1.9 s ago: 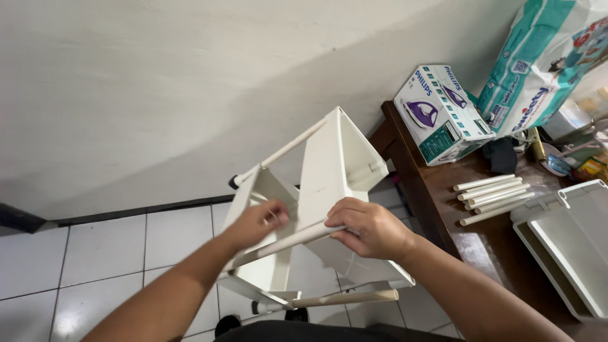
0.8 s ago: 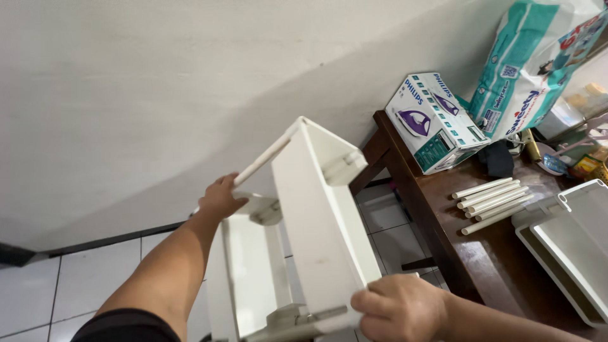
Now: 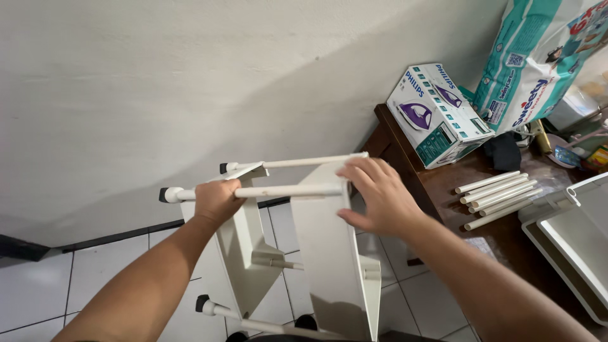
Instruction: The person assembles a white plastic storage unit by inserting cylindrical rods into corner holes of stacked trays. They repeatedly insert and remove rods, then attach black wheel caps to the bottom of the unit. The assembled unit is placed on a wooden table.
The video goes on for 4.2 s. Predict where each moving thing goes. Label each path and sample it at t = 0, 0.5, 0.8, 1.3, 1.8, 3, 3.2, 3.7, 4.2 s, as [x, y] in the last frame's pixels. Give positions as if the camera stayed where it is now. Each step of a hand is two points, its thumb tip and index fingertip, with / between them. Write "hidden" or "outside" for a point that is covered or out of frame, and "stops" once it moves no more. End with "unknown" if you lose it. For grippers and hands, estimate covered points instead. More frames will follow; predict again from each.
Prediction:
white plastic tray: [334, 247] [336, 257] [333, 256] [341, 249] [344, 254] [351, 246] [356, 243] [336, 269] [338, 268]
white tray with black wheels: [242, 242] [233, 252] [232, 262] [219, 256] [237, 263] [258, 251] [264, 251] [243, 272] [241, 263]
white plastic rod: [280, 191] [270, 248] [265, 271] [232, 260] [260, 255] [293, 323] [294, 325] [240, 341] [229, 338]
white plastic rod: [306, 161] [300, 181] [304, 192] [306, 183] [297, 182] [278, 206] [279, 217] [275, 239] [271, 239]
left hand: [246, 192]/[236, 198] [232, 235]/[214, 239] [231, 254]/[213, 259] [212, 234]/[185, 248] [231, 239]/[209, 251] [249, 320]/[254, 294] [250, 247]/[235, 218] [247, 239]/[235, 235] [241, 230]/[234, 231]
right hand: [346, 212]/[349, 182] [332, 270]/[343, 260] [340, 310]/[339, 298] [364, 322]/[371, 308] [341, 276]/[348, 262] [317, 207]/[328, 199] [312, 223]/[323, 213] [326, 253]/[335, 236] [326, 262]/[336, 247]

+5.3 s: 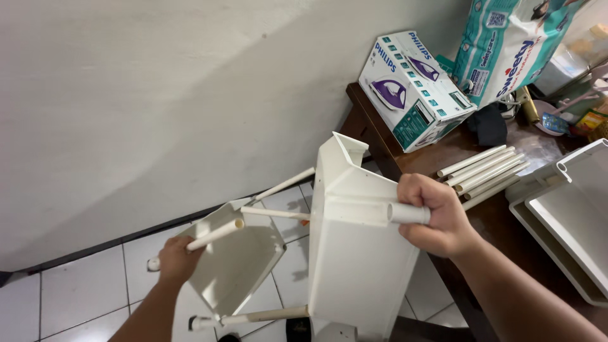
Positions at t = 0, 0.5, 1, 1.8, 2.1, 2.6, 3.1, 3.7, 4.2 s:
white plastic tray: [359, 247] [362, 236] [326, 225] [315, 224] [312, 214] [270, 208] [223, 203] [265, 201] [337, 220]
white tray with black wheels: [233, 258] [251, 260] [264, 256] [254, 260] stops
white plastic rod: [275, 214] [306, 206] [279, 211] [263, 204] [247, 210] hidden hidden [341, 248] [441, 238]
white plastic rod: [268, 315] [275, 307] hidden hidden hidden [239, 304] [239, 304] [239, 304] hidden
white plastic rod: [215, 235] [231, 235] [235, 246] [216, 241] [216, 241] hidden hidden hidden hidden
left hand: [203, 247]/[196, 245] [228, 242]/[223, 241] [234, 246]/[231, 244] [237, 246]/[229, 233] [273, 285]/[269, 229] [229, 238]/[212, 210] [147, 245]/[162, 239] [195, 243]/[224, 253] [318, 224]/[310, 210]
right hand: [409, 228]/[424, 212] [402, 244]/[416, 233] [361, 250]/[369, 258] [350, 241]/[361, 230] [373, 162]/[391, 153] [345, 136]/[371, 131] [388, 232]/[389, 207] [345, 268]/[343, 259] [394, 245]/[397, 232]

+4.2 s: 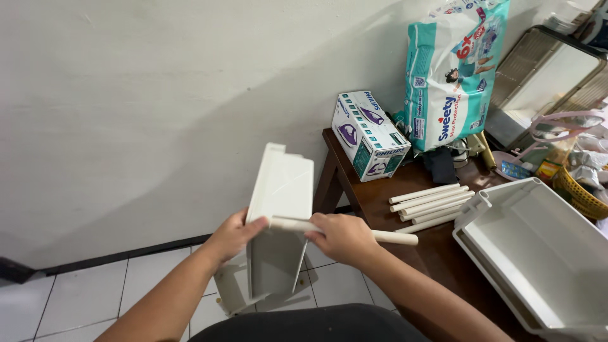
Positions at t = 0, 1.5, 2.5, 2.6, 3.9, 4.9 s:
white plastic tray: [280, 219] [273, 235] [252, 230] [257, 229] [313, 215] [309, 251]
white plastic rod: [347, 232] [289, 260] [359, 248] [366, 252] [420, 208] hidden
left hand: [260, 216]/[264, 211] [238, 205]/[241, 213] [236, 203]/[231, 215] [243, 201]/[236, 213] [297, 177]/[286, 185] [296, 157]/[287, 162]
right hand: [308, 232]/[317, 227] [265, 249]/[269, 261] [358, 239]/[353, 234] [366, 237]/[364, 230] [421, 195]/[450, 204] [368, 255]/[363, 249]

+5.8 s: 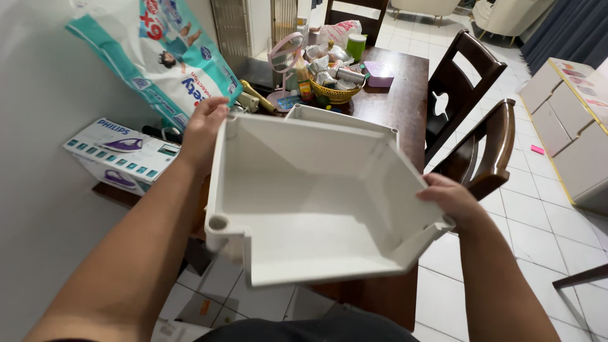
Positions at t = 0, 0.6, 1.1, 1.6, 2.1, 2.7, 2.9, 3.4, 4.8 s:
white plastic tray: [318, 199] [345, 109] [343, 128] outside stops
white plastic rod: hidden hidden hidden hidden hidden [135, 329] [135, 329] [135, 329] outside
left hand: [221, 109]/[228, 104] [257, 108]/[262, 99] [268, 134]/[267, 123] [237, 173]/[235, 160] [93, 322]/[101, 301] outside outside outside outside
right hand: [419, 195]/[411, 187] [402, 142]/[404, 137] [390, 164]/[394, 163] [380, 151]/[388, 140] [226, 247]/[221, 231] outside/[128, 337] outside outside outside

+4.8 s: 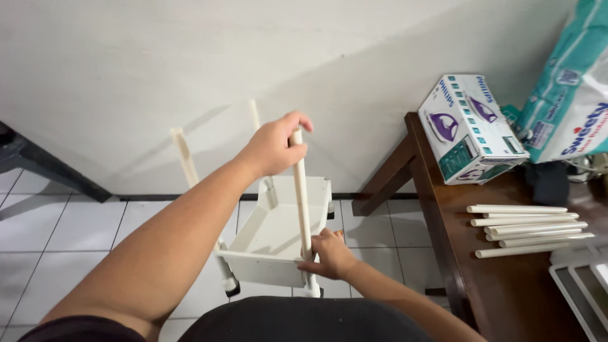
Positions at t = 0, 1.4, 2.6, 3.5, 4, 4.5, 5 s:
white tray with black wheels: [280, 233] [240, 236] [262, 237] [287, 241] [271, 246] [273, 244] [295, 217]
white plastic rod: [301, 195] [325, 205] [372, 206] [377, 284] [376, 277] [461, 288] [515, 243]
white plastic rod: [190, 171] [269, 128] [361, 192] [380, 260] [375, 299] [482, 269] [505, 225]
white plastic rod: [258, 133] [313, 198] [330, 243] [371, 194] [343, 183] [359, 205] [380, 201]
left hand: [302, 150]/[307, 132] [255, 229]/[241, 236] [259, 285]/[245, 275] [273, 244]/[273, 218] [264, 238]/[266, 217] [280, 219]/[282, 204] [302, 205]/[299, 195]
right hand: [300, 270]/[307, 257] [264, 256]/[260, 228] [320, 198]/[308, 169] [323, 251]/[330, 243] [365, 230]/[367, 230] [509, 229]/[503, 234] [545, 215]/[541, 226]

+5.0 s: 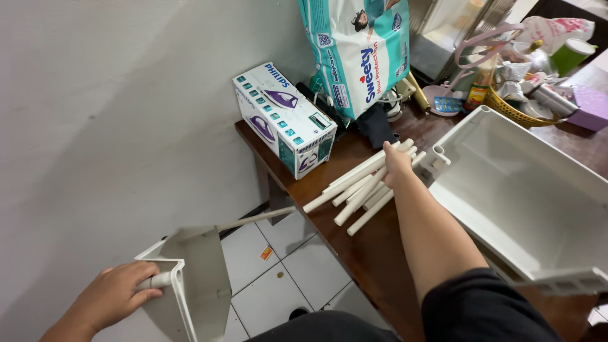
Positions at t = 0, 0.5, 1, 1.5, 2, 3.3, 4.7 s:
white tray with black wheels: [190, 285] [215, 263] [227, 256] [175, 310] outside outside [243, 255]
white plastic rod: [257, 218] [262, 199] [270, 192] [252, 220] [249, 234] [244, 293] [344, 183]
left hand: [163, 291]/[156, 280] [185, 271]/[177, 261] [208, 254]/[204, 243] [174, 301]/[174, 282] outside outside/[137, 311] [222, 262]/[235, 232]
right hand: [386, 143]/[391, 150] [378, 146]/[415, 155] [380, 153]/[409, 139] [267, 222]/[263, 210] [205, 263]/[204, 228] [161, 333]/[170, 312] [369, 156]/[394, 143]

